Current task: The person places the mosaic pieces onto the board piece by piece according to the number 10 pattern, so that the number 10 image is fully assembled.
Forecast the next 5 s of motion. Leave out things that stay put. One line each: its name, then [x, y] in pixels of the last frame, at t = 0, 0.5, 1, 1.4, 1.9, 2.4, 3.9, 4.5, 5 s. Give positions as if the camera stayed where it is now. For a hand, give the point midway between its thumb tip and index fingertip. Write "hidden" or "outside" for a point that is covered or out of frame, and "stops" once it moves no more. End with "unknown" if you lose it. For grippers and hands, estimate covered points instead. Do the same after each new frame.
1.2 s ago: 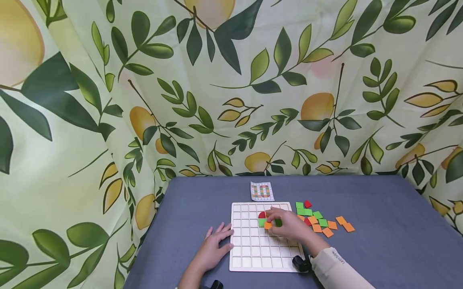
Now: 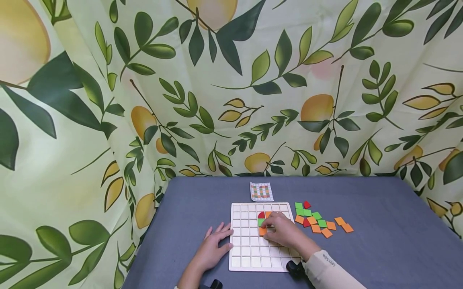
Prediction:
right hand: [265, 236] [264, 236] [265, 235] [264, 237] [289, 225] [336, 222] [330, 224] stops

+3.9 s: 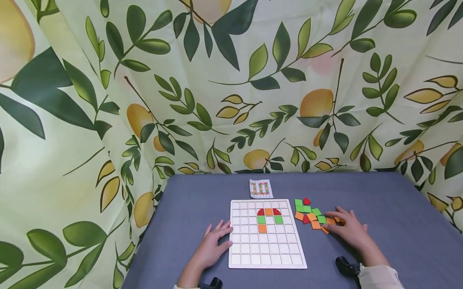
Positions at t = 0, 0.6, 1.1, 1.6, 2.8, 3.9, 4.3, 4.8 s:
green square tile: [321, 219] [321, 219] [322, 219] [322, 220] [271, 236] [264, 237] stops
right hand: [330, 221] [329, 221] [327, 221] [326, 224] [273, 240] [267, 243] stops

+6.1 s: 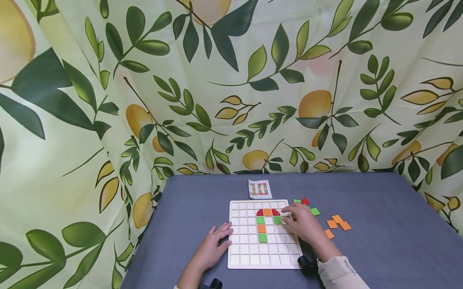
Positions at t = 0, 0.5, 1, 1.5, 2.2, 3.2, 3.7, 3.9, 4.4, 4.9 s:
red quarter-circle tile: [304, 219] [304, 219] [304, 219] [304, 220] [303, 220] [264, 247] stops
right hand: [285, 219] [308, 223] [305, 224] [306, 223] [306, 225] [266, 253] [265, 252] [266, 251] [276, 244] [316, 226]

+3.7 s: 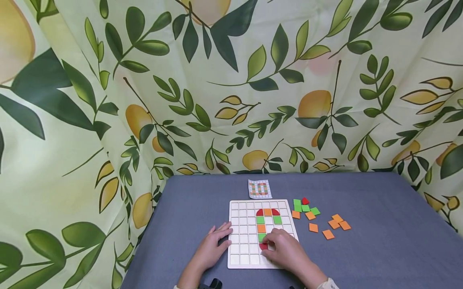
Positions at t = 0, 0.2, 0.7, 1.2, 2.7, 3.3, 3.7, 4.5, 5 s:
orange square tile: [313, 228] [313, 228] [313, 228] [313, 228] [285, 237] [274, 246] stops
right hand: [265, 252] [266, 251] [276, 244] [315, 226] [288, 240] [277, 250] [277, 253] [277, 252] [295, 213]

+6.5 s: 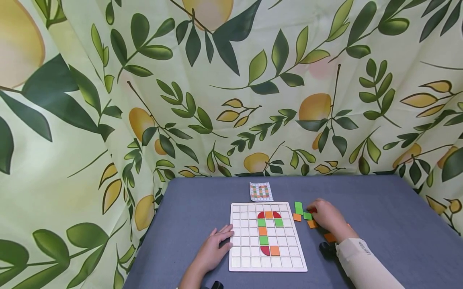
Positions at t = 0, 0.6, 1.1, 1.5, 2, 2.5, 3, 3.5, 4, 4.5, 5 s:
red quarter-circle tile: [311, 209] [311, 209] [302, 216] [294, 232] [285, 250] stops
right hand: [315, 215] [314, 215] [305, 220] [297, 235] [288, 251] [286, 253] [285, 253] [285, 251] [312, 222] [322, 223] [321, 226]

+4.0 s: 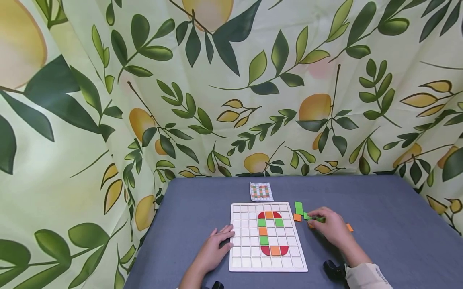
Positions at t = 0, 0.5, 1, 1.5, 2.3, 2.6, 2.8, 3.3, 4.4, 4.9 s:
green square tile: [320, 220] [320, 221] [321, 222] [322, 221] [285, 237] [282, 239] stops
right hand: [312, 222] [322, 223] [322, 226] [323, 224] [285, 242] stops

